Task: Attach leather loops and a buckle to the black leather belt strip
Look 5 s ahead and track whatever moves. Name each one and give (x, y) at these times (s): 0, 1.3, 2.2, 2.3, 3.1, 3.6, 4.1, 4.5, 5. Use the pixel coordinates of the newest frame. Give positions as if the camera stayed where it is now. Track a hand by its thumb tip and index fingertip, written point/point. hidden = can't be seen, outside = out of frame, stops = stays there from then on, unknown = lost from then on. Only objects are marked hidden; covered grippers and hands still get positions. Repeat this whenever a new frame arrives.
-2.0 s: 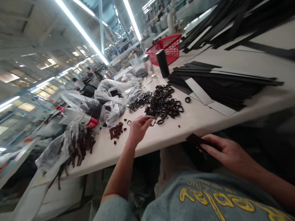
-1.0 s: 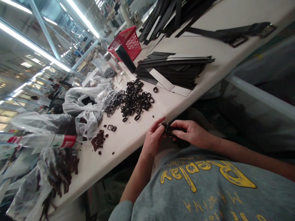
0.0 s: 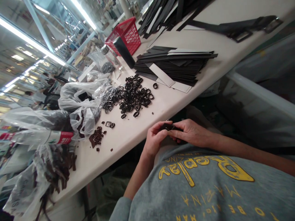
black leather belt strip: (170, 128) (168, 128) (167, 129) (167, 128) (166, 127) (166, 127) (166, 125) (170, 124) (177, 134)
left hand: (169, 130)/(171, 124) (167, 128)/(168, 123) (163, 128)/(165, 123) (163, 127)/(166, 123) (165, 127)/(171, 122) (165, 126)/(171, 121) (163, 127)/(170, 120) (166, 128)/(162, 114) (167, 130)/(169, 127)
right hand: (165, 133)/(171, 138) (173, 135)/(176, 138) (173, 135)/(180, 140) (173, 135)/(180, 140) (173, 134)/(177, 140) (172, 134)/(178, 139) (169, 130)/(175, 136) (169, 128)/(171, 132) (173, 133)/(183, 140)

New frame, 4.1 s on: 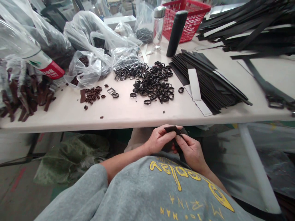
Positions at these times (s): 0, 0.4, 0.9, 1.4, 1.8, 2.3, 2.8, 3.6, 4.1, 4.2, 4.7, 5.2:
black leather belt strip: (174, 131) (178, 132) (177, 143) (184, 155) (171, 108) (177, 104) (180, 98) (178, 105) (174, 104) (175, 103) (175, 105) (177, 106)
metal belt buckle: (179, 133) (175, 129) (173, 135) (175, 157) (170, 127) (173, 129) (178, 121) (180, 126) (175, 123) (175, 122) hidden hidden
small black leather loop: (116, 95) (116, 95) (116, 95) (116, 95) (116, 95) (116, 95) (116, 95) (116, 95) (153, 107) (163, 113) (173, 120) (175, 123)
left hand: (176, 132)/(182, 129) (177, 133)/(175, 118) (172, 135)/(173, 133) (172, 157)/(176, 158) (171, 130)/(169, 134) (174, 133)/(174, 133) (180, 128)/(178, 130) (114, 96)/(116, 96) (152, 109)/(149, 111) (164, 116)/(158, 119) (173, 125)/(170, 117) (175, 125)/(174, 121)
right hand: (174, 136)/(173, 143) (177, 135)/(172, 138) (175, 141)/(176, 151) unknown

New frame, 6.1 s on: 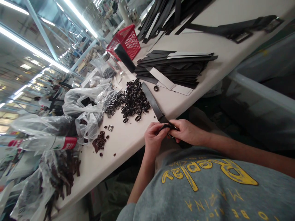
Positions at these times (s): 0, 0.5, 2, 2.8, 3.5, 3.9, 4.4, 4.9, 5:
black leather belt strip: (155, 107) (156, 108) (153, 117) (142, 119) (149, 117) (160, 90) (208, 30) stops
metal belt buckle: hidden (171, 136) (176, 138) hidden hidden hidden hidden (219, 45) (219, 45)
small black leather loop: (166, 126) (166, 126) (165, 123) (166, 124) (167, 125) (185, 91) hidden hidden hidden
left hand: (168, 129)/(167, 126) (168, 130)/(166, 128) (160, 119)/(165, 117) (165, 126)/(169, 126) (163, 128)/(170, 121) (151, 118)/(149, 113) (146, 117)/(147, 113) (147, 117)/(150, 115) (147, 117)/(150, 115)
right hand: (167, 132)/(168, 133) (164, 133)/(166, 133) (168, 127)/(171, 133) (165, 131)/(160, 128) (166, 128)/(167, 132) (184, 95)/(186, 98) (202, 52)/(201, 47) (180, 56)/(183, 57) (181, 56)/(184, 58)

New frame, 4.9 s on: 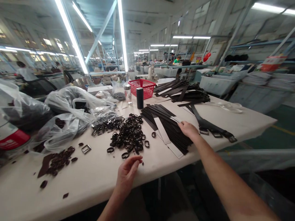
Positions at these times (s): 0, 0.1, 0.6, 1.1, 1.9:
black leather belt strip: hidden hidden (177, 122) (179, 123) (165, 180)
left hand: (138, 161)/(140, 158) (138, 161)/(140, 158) (138, 160)/(141, 158) (141, 161)/(142, 158) (145, 167)/(144, 167)
right hand: (179, 123)/(181, 124) (180, 123)/(181, 124) (181, 124)/(181, 126) (186, 123)/(185, 127) (202, 200)/(202, 207)

